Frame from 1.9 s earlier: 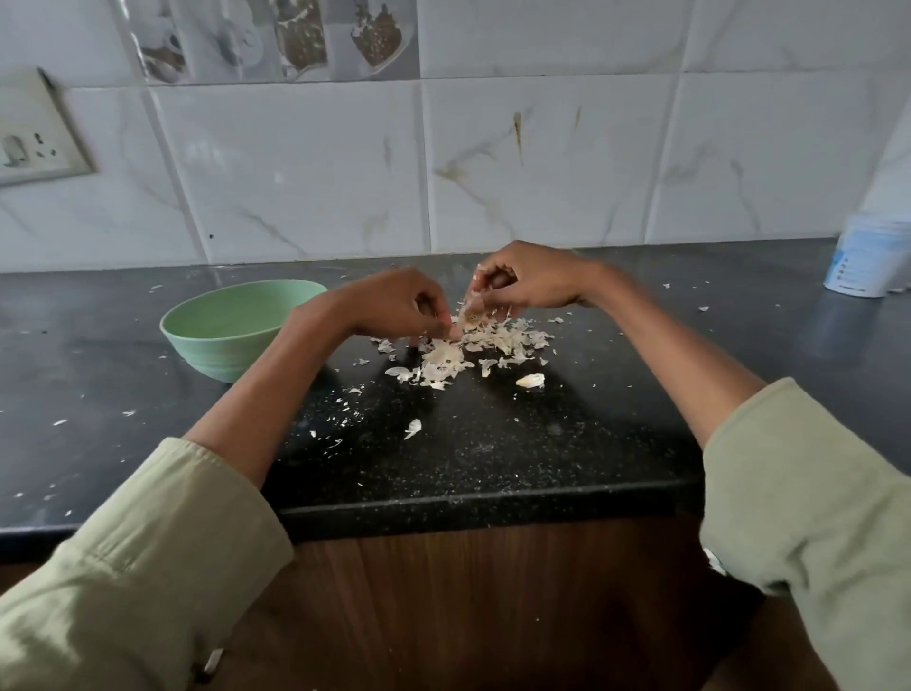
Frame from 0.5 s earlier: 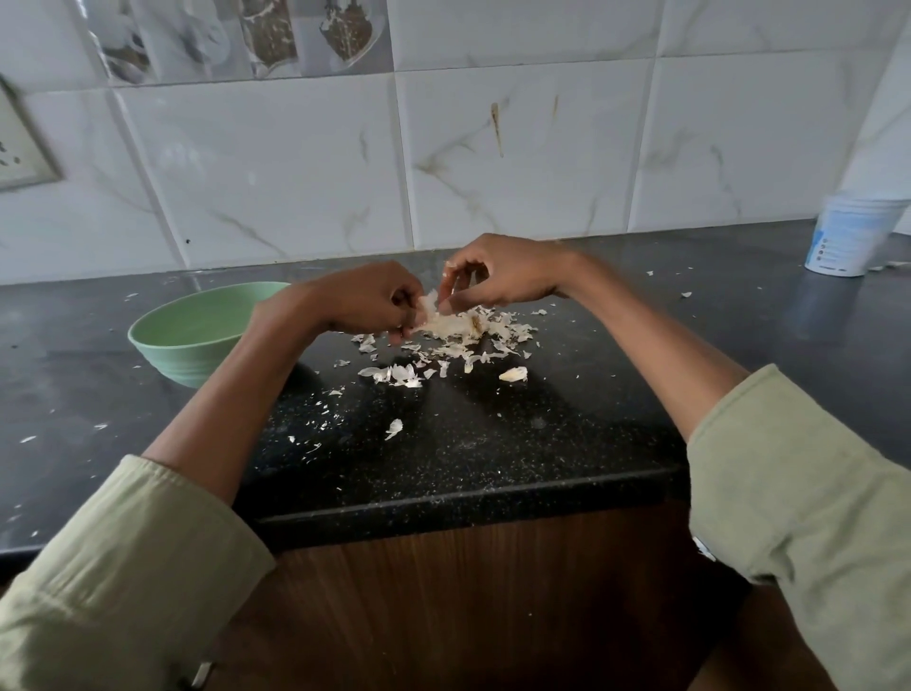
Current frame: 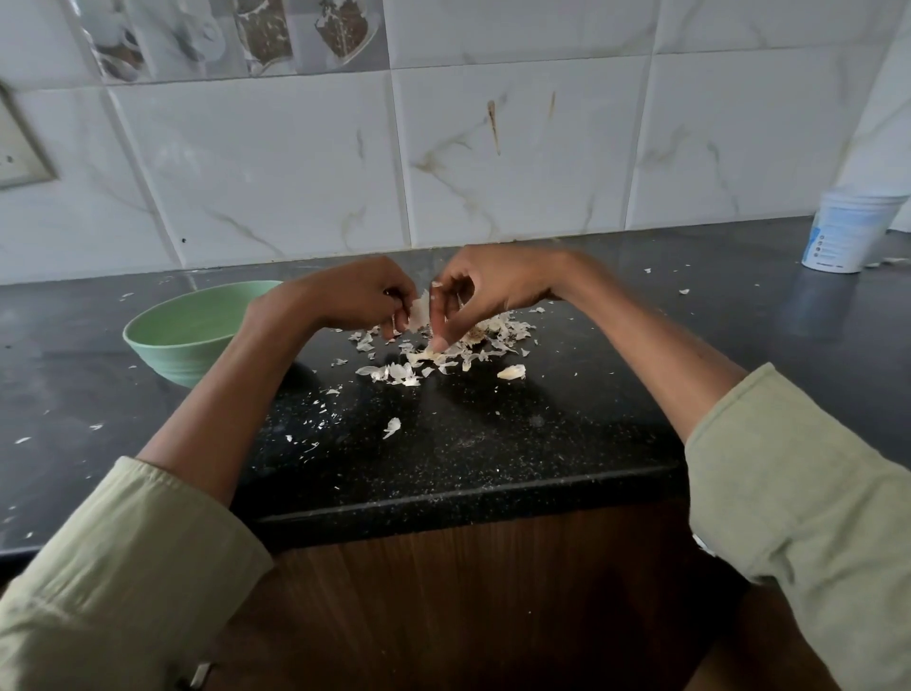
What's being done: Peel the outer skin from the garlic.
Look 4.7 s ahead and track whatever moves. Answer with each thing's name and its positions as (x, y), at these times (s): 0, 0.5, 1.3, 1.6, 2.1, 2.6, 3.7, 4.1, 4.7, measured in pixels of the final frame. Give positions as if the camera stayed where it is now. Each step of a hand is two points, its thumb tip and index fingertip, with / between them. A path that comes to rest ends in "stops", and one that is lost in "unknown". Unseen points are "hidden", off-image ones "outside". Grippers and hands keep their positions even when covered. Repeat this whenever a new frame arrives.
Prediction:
pile of papery garlic skins: (446, 342) (451, 334) (461, 337) (464, 337) (447, 340) (448, 339) (473, 349) (456, 342) (449, 353)
left hand: (386, 303)/(399, 324) (403, 309)/(412, 311) (463, 327)/(448, 305) (457, 338)/(455, 324) (402, 258)/(390, 281) (424, 260)/(432, 290) (443, 248)/(461, 311) (417, 253)/(441, 306) (471, 269)/(471, 314)
right hand: (436, 341)/(442, 331) (450, 308)/(444, 300) (483, 307)/(478, 298) (486, 327)/(474, 316) (463, 295)/(447, 292) (474, 290)/(475, 302) (454, 284)/(439, 306) (485, 323)/(466, 334) (506, 379)/(504, 365)

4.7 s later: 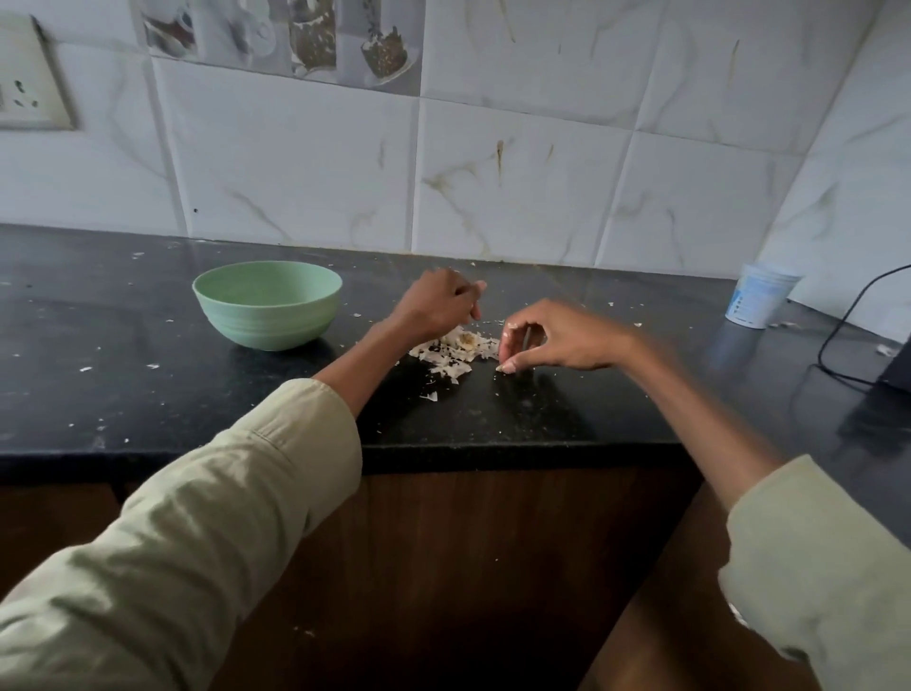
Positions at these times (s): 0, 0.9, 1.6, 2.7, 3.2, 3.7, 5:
garlic clove: (505, 368) (483, 270) (467, 269) (470, 265) (466, 271) (478, 273) (475, 263)
left hand: (480, 281)/(474, 318) (458, 288)/(457, 298) (463, 275)/(463, 278) (472, 277)/(463, 303) (474, 272)/(464, 273) (464, 265)/(467, 270) (480, 268)/(471, 269)
right hand: (503, 371)/(501, 360) (492, 299)/(486, 302) (477, 275)/(481, 267) (479, 268)/(472, 272) (473, 274)/(478, 283) (473, 275)/(476, 285) (481, 281)/(482, 279)

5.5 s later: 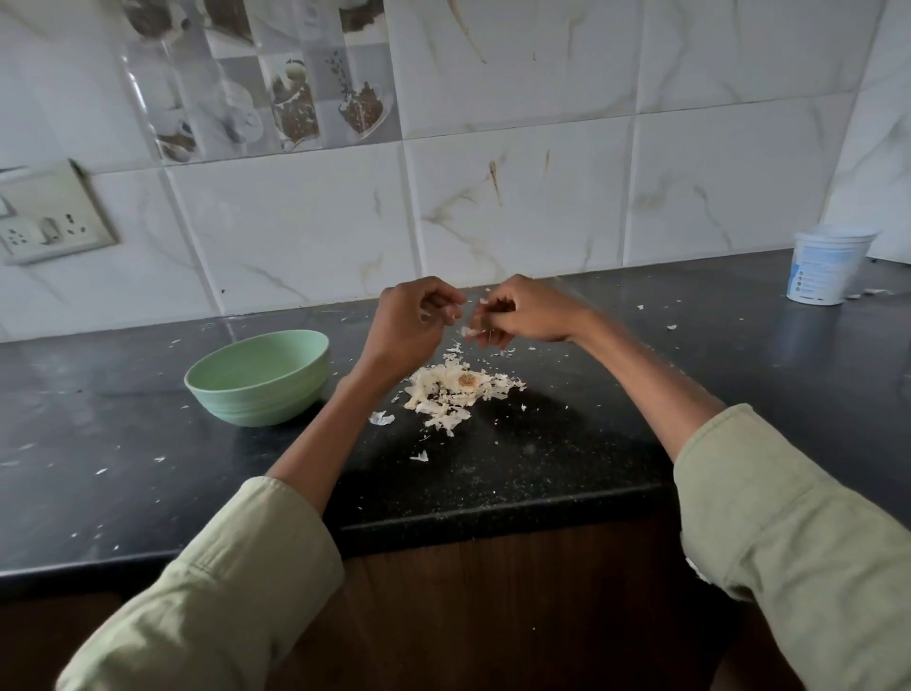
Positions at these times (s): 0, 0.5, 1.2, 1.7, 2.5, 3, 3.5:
garlic clove: (455, 306) (276, 313) hidden hidden hidden hidden hidden
pile of papery garlic skins: (455, 389) (455, 389) (457, 387) (457, 387) (432, 359) (330, 395) outside
left hand: (445, 313)/(457, 304) (284, 316)/(318, 295) (428, 339)/(427, 374) (405, 314)/(431, 342) (376, 352)/(417, 338) (224, 405)/(281, 349) outside
right hand: (473, 331)/(477, 332) (466, 344)/(476, 350) (481, 336)/(472, 337) (441, 340)/(440, 379) (438, 364)/(422, 363) (340, 374)/(304, 358) outside

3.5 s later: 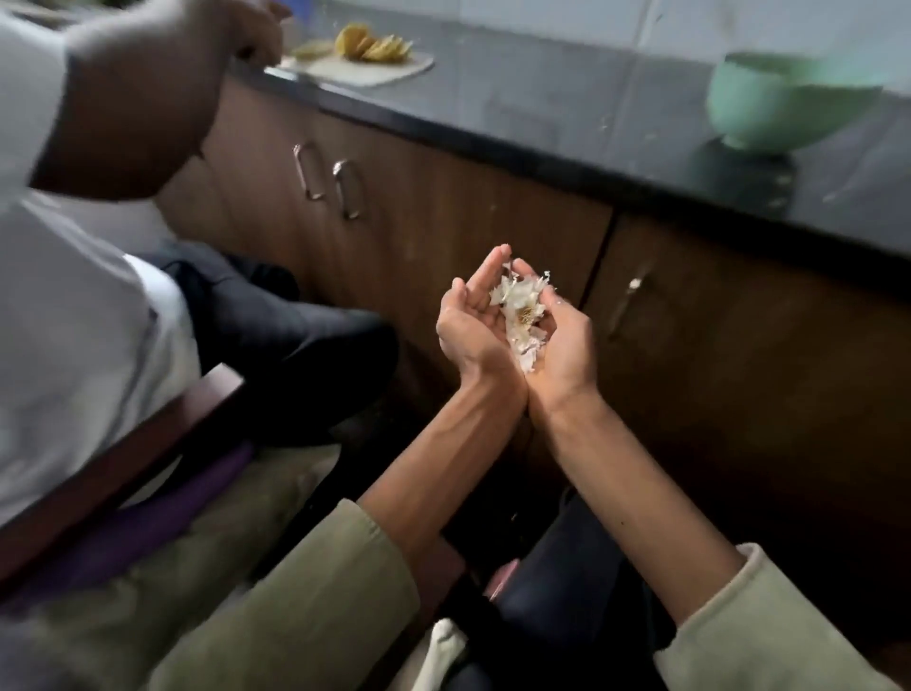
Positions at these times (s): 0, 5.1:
left hand: (461, 292)/(507, 262) outside
right hand: (539, 293)/(512, 271) outside

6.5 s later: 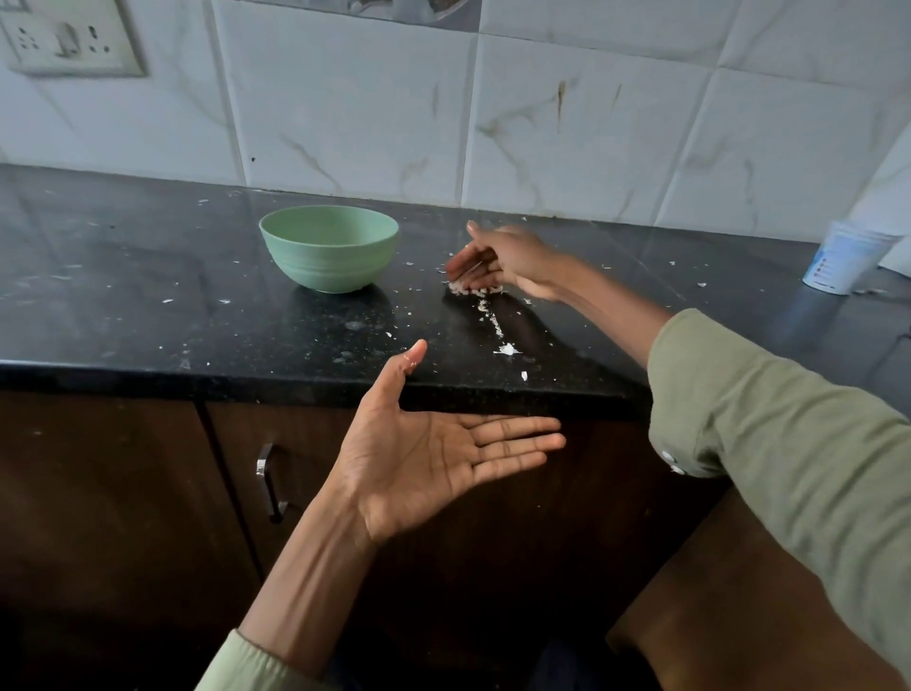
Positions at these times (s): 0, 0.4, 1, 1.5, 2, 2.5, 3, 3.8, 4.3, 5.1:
small garlic skin scraps: (483, 296) (475, 307) (479, 324) (478, 336) (459, 372) (449, 381) (453, 441) (449, 442) (440, 446) (99, 668)
right hand: (472, 233)/(457, 274) (442, 254)/(433, 283) (456, 258)/(441, 292) (481, 265)/(458, 303) (441, 298)/(416, 341) (408, 300)/(386, 346) (425, 301)/(400, 354) (454, 303)/(428, 344) (494, 332)/(448, 369) (208, 534)/(158, 564)

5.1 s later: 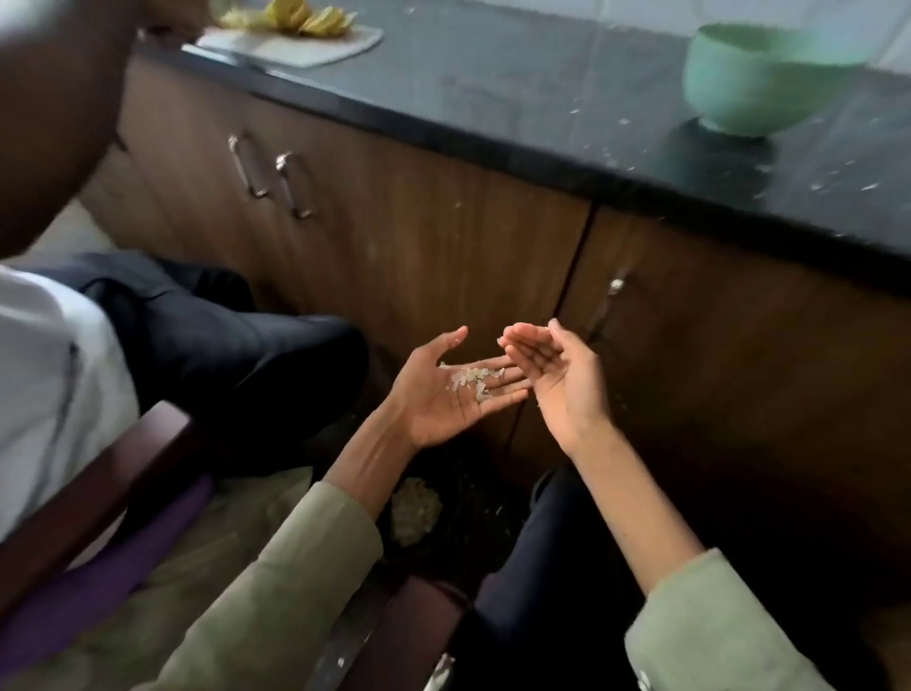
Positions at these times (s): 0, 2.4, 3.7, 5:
green plastic bowl: (766, 78) (766, 78) (773, 59) outside
left hand: (475, 338)/(515, 371) outside outside outside
right hand: (550, 326)/(515, 331) outside outside outside

